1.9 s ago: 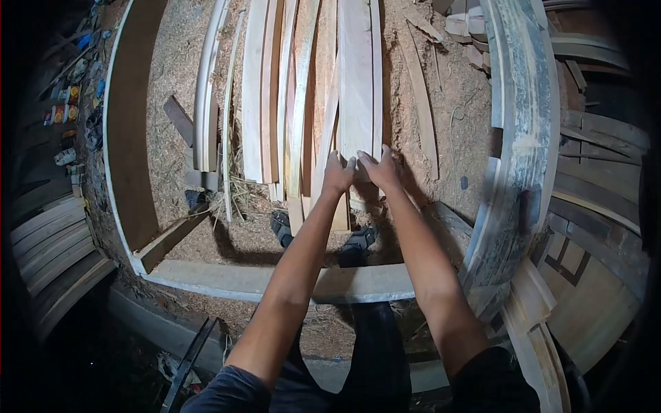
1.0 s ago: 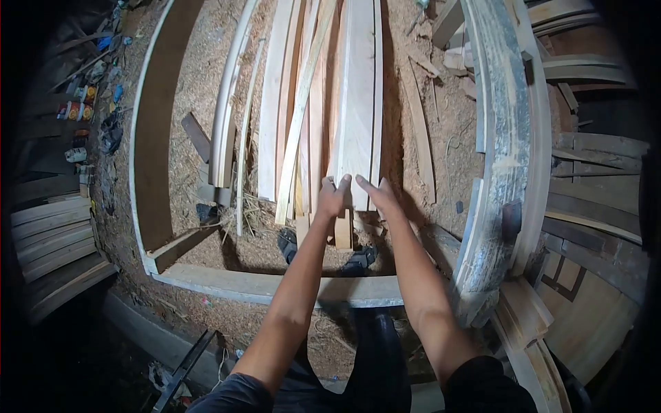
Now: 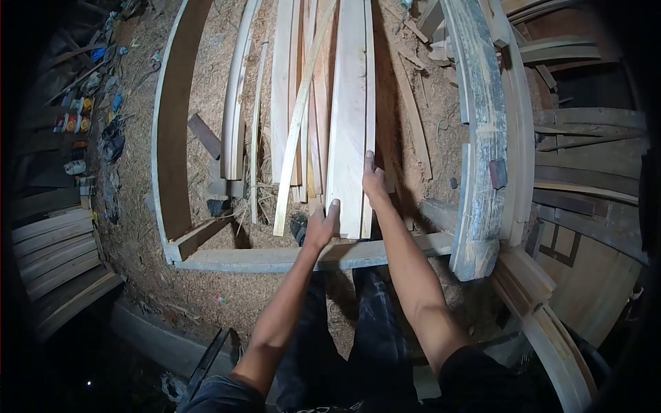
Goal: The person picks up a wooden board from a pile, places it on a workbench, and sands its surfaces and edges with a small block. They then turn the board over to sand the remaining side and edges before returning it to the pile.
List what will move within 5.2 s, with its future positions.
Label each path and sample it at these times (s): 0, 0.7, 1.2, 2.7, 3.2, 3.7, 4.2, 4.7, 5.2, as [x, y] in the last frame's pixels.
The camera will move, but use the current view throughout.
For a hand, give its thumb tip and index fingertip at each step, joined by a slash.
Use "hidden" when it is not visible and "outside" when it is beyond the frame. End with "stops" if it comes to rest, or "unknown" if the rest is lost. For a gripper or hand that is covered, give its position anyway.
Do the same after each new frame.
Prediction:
long pale grooved wooden board: [351, 103] [332, 136] [322, 171] [293, 212] [287, 227] [293, 227] [281, 236] [268, 237] [286, 242]
left hand: [334, 198]/[328, 209] [310, 164]/[303, 188] [295, 199]/[300, 217] [279, 204]/[279, 218] [271, 243]/[268, 245] [261, 260]/[256, 263] [247, 239]/[242, 254] [236, 255]/[229, 245] [266, 241]/[258, 228]
right hand: [369, 151]/[371, 171] [344, 210]/[341, 220] [339, 171]/[345, 193] [311, 201]/[314, 218] [317, 183]/[321, 204] [333, 206]/[318, 216] [335, 194]/[321, 206] [292, 207]/[295, 204] [340, 220]/[338, 214]

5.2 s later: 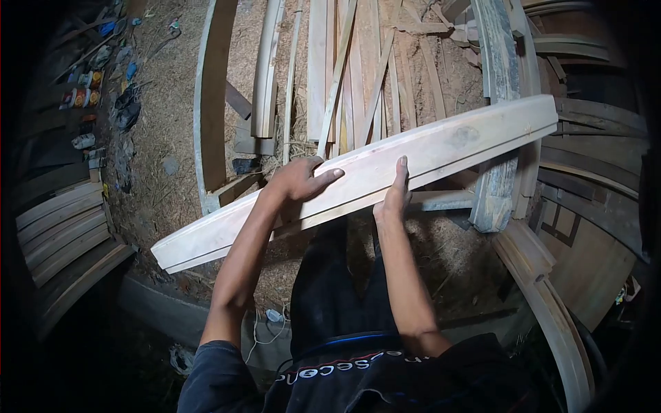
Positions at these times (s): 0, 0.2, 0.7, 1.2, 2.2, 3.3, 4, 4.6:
long pale grooved wooden board: [351, 178] [357, 183] [365, 182] [362, 176] [368, 176] [378, 128] [368, 122] [367, 120]
left hand: [341, 173]/[322, 167] [357, 174]/[329, 165] [368, 170]/[342, 157] [365, 162]/[341, 155] [334, 190]/[341, 153] [353, 148]/[339, 121] [336, 117]/[323, 104] [347, 120]/[323, 105]
right hand: [401, 158]/[391, 158] [414, 169]/[404, 167] [418, 177]/[410, 176] [414, 168]/[405, 169] [378, 178]/[371, 156] [376, 144]/[390, 112] [374, 128]/[389, 105] [372, 126]/[389, 104]

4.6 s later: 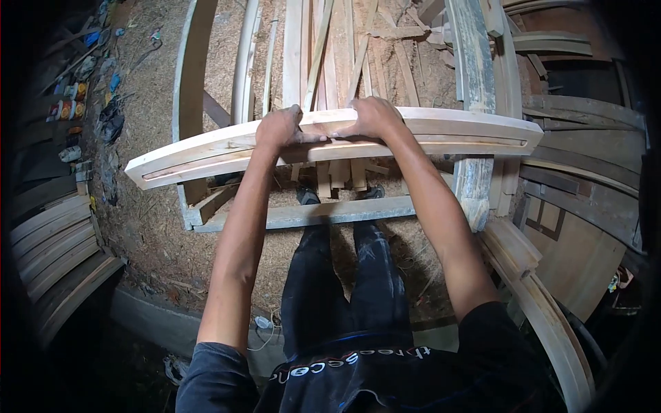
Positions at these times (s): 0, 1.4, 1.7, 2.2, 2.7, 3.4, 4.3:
long pale grooved wooden board: [335, 132] [331, 182] [331, 188] [336, 161] [330, 162] [357, 156] [401, 161]
left hand: [315, 133]/[292, 119] [306, 207]/[317, 165] [308, 200]/[320, 174] [301, 168]/[315, 140] [299, 181]/[309, 134] [339, 179]/[322, 127] [386, 174]/[368, 135]
right hand: [338, 138]/[356, 115] [350, 208]/[350, 156] [354, 207]/[349, 165] [345, 184]/[348, 140] [350, 175]/[364, 136] [350, 170]/[367, 130] [426, 144]/[441, 127]

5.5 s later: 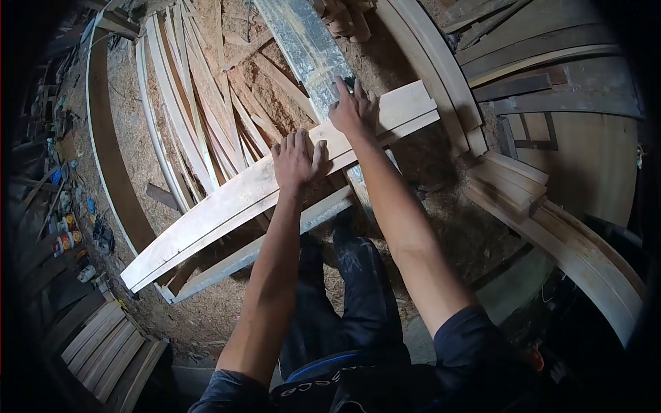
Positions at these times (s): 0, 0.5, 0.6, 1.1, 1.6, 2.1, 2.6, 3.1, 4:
long pale grooved wooden board: [284, 170] [286, 168] [289, 171] [286, 170] [291, 167] [293, 167] [282, 175] [268, 179] [265, 182]
small dark sanding block: [346, 89] [341, 107] [336, 127] [389, 109] [364, 121] [334, 144] [325, 142] [350, 129] [386, 120]
left hand: [320, 144]/[302, 131] [311, 140]/[302, 130] [308, 143]/[303, 133] [299, 143]/[292, 133] [299, 151]/[291, 136] [299, 150]/[292, 137] [300, 152]/[294, 138] [263, 179]/[250, 162] [265, 181]/[250, 162]
right hand: [333, 104]/[338, 78] [330, 116]/[333, 87] [327, 144]/[322, 118] [379, 117]/[378, 94] [359, 133]/[350, 109] [327, 158]/[318, 141] [316, 159]/[307, 135] [335, 135]/[339, 113] [373, 125]/[379, 104]

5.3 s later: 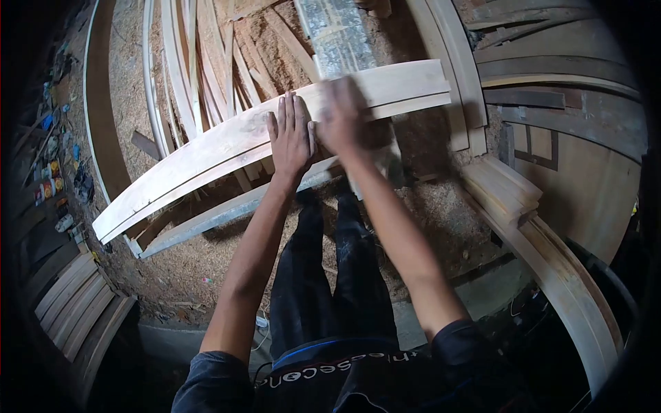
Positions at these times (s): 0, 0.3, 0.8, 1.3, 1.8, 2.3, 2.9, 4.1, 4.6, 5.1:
long pale grooved wooden board: [268, 129] [284, 125] [297, 118] [301, 115] [300, 120] [288, 122] [249, 137] [239, 142] [237, 144] [212, 156]
small dark sanding block: [340, 95] [428, 80] [404, 81] [405, 106] [385, 117] [358, 125] [325, 106] [306, 131] [299, 148] [257, 162]
left hand: [310, 122]/[294, 97] [316, 121]/[298, 95] [330, 124]/[311, 92] [331, 121]/[310, 92] [331, 121]/[311, 91] [318, 128]/[309, 99] [272, 137]/[258, 111] [235, 147]/[221, 127] [233, 151]/[219, 130] [204, 177]/[191, 157]
right hand: [324, 106]/[326, 80] [413, 85]/[420, 63] [389, 90]/[389, 66] [390, 119]/[397, 94] [372, 135]/[375, 109] [345, 139]/[344, 118] [314, 117]/[312, 93] [296, 146]/[287, 125] [285, 164]/[282, 139] [249, 177]/[242, 155]

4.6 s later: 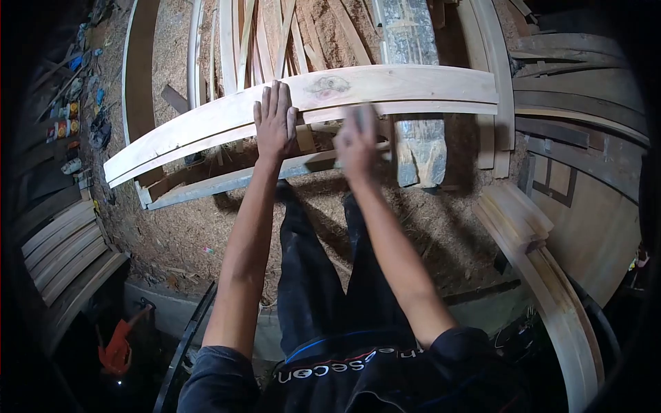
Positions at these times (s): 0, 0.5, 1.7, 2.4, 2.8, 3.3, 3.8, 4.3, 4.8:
long pale grooved wooden board: [296, 101] [265, 108] [226, 119] [235, 116] [236, 118] [235, 117] [234, 116] [224, 120] [232, 117]
small dark sanding block: [360, 119] [315, 123] [305, 70] [265, 132] [321, 126] [306, 132] [232, 105] [210, 112] [232, 110]
left hand: [290, 108]/[281, 84] [250, 128]/[242, 105] [207, 129]/[198, 109] stops
right hand: [342, 132]/[347, 106] [301, 137]/[302, 113] [292, 73]/[298, 61] [257, 141]/[254, 118] [306, 133]/[310, 111] [297, 137]/[308, 116] [224, 115]/[219, 97] [199, 131]/[199, 108] [223, 123]/[220, 102]

